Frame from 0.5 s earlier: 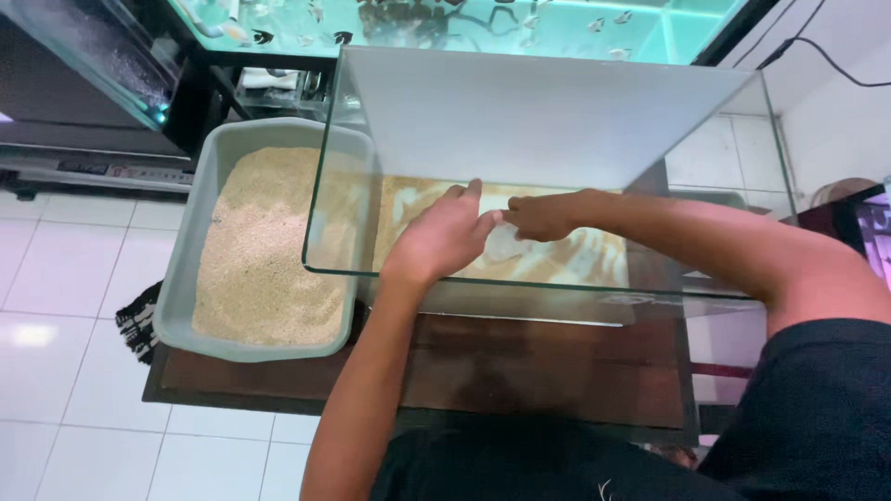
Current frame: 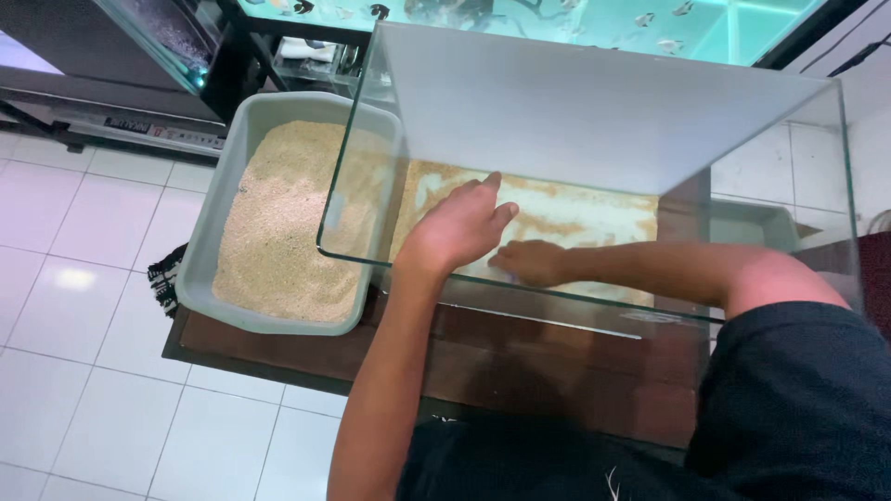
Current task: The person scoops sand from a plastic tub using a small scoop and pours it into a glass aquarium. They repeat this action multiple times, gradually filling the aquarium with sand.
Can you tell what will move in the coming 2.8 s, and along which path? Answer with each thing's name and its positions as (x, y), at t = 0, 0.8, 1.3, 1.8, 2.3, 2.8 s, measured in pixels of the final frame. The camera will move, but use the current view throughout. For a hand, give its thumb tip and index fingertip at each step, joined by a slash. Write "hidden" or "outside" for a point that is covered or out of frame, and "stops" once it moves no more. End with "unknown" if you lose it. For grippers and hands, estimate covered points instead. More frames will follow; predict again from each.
small clear plastic scoop: (505, 273) (513, 260) (516, 265) (518, 271) (517, 242) (363, 137)
left hand: (513, 205)/(494, 181) (514, 209)/(496, 187) (512, 212)/(496, 189) (512, 214)/(496, 194) (518, 170)/(503, 137) (280, 117)/(286, 65)
right hand: (504, 287)/(500, 266) (527, 265)/(508, 254) (534, 307)/(516, 288) (521, 273)/(510, 275) (507, 232)/(496, 235) (361, 91)/(348, 108)

